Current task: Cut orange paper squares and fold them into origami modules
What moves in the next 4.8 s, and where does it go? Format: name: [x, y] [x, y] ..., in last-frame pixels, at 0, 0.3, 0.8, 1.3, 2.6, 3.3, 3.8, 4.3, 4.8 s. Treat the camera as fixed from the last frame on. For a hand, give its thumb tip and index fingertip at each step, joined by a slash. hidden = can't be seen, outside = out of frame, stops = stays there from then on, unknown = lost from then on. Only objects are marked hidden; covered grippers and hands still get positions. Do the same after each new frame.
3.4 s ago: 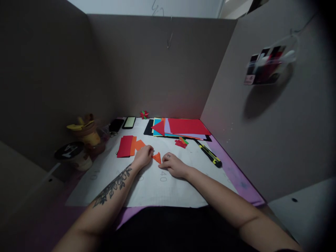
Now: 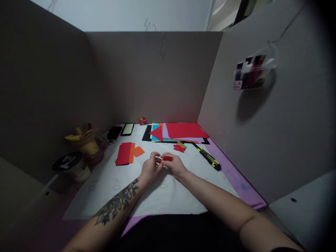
small folded orange paper: [167, 159] [168, 159] [160, 153] [169, 152] [160, 160] [160, 161] stops
left hand: [162, 164]/[160, 157] [163, 164]/[161, 158] [159, 159]/[154, 154] [163, 165]/[159, 158] [158, 161]/[159, 160] [157, 160]/[159, 161] [159, 161]/[158, 163] stops
right hand: [161, 162]/[162, 159] [163, 160]/[164, 160] [167, 155]/[167, 152] [166, 154]/[166, 153] [165, 159]/[166, 158] [165, 161]/[166, 160] [165, 161]/[166, 159] [164, 160]/[165, 159] [166, 162]/[169, 157]

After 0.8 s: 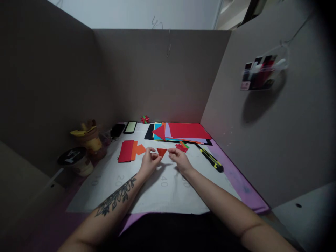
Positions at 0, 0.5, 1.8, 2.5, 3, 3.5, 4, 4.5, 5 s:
small folded orange paper: [162, 152] [171, 151] [162, 159] [162, 160] [162, 159] [163, 160] [164, 161] [161, 158] [160, 159]
left hand: [161, 157]/[156, 152] [165, 163]/[161, 156] [160, 159]/[161, 159] [159, 159]/[161, 159] [161, 160]/[160, 161] [162, 161]/[162, 163] stops
right hand: [169, 154]/[169, 150] [168, 153]/[168, 152] [168, 158]/[168, 157] [167, 160]/[168, 158] [167, 159]/[168, 158] [166, 159]/[167, 158] [168, 161]/[171, 156] [167, 160]/[166, 157] [166, 160]/[165, 161]

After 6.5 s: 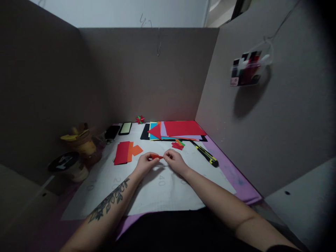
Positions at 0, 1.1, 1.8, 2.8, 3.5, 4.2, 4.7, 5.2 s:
small folded orange paper: [155, 156] [155, 158] [158, 153] [164, 159] [165, 153] [163, 153] [164, 155] [166, 154]

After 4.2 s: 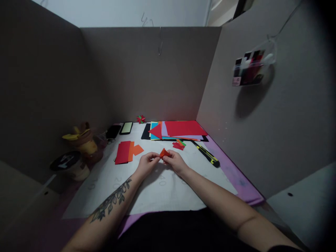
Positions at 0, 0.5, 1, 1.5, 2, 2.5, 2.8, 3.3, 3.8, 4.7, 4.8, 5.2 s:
small folded orange paper: [164, 153] [165, 155] [167, 154] [166, 155] [164, 156] [165, 158] [162, 156] [158, 156] [161, 163] [158, 158] stops
right hand: [163, 157]/[163, 157] [163, 157]/[165, 159] [164, 156]/[165, 158] [163, 158]/[164, 160] [163, 158]/[164, 160] [162, 161]/[164, 163] [162, 160]/[163, 160] [162, 160]/[165, 164] [164, 159]/[165, 161] [164, 160]/[159, 156] [163, 160]/[158, 154] [164, 159]/[160, 158]

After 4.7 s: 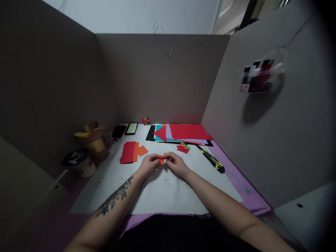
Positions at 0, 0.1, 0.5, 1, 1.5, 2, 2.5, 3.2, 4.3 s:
small folded orange paper: [163, 160] [163, 160] [164, 159] [166, 156] [167, 156] [168, 156] [166, 164] [162, 157] [165, 162]
left hand: [160, 161]/[163, 159] [161, 161]/[163, 158] [161, 161]/[163, 157] [165, 163]/[166, 159] [164, 161]/[164, 161] [164, 159]/[160, 161] [165, 163]/[162, 157] [162, 159]/[158, 154] [163, 160]/[160, 157]
right hand: [168, 162]/[164, 158] [168, 161]/[163, 155] [169, 160]/[165, 160] [169, 159]/[168, 159] [170, 158]/[169, 158] [170, 157]/[174, 158] [167, 161]/[171, 159] [169, 159]/[174, 155] [168, 160]/[172, 158]

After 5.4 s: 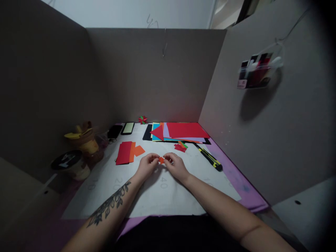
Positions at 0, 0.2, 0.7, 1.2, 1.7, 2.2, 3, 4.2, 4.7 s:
right hand: [166, 160]/[163, 159] [164, 165]/[160, 158] [169, 162]/[161, 159] [168, 153]/[166, 157] [165, 160]/[165, 158] [163, 158]/[164, 159] [165, 160]/[165, 162] [165, 164]/[163, 162] [167, 161]/[164, 162]

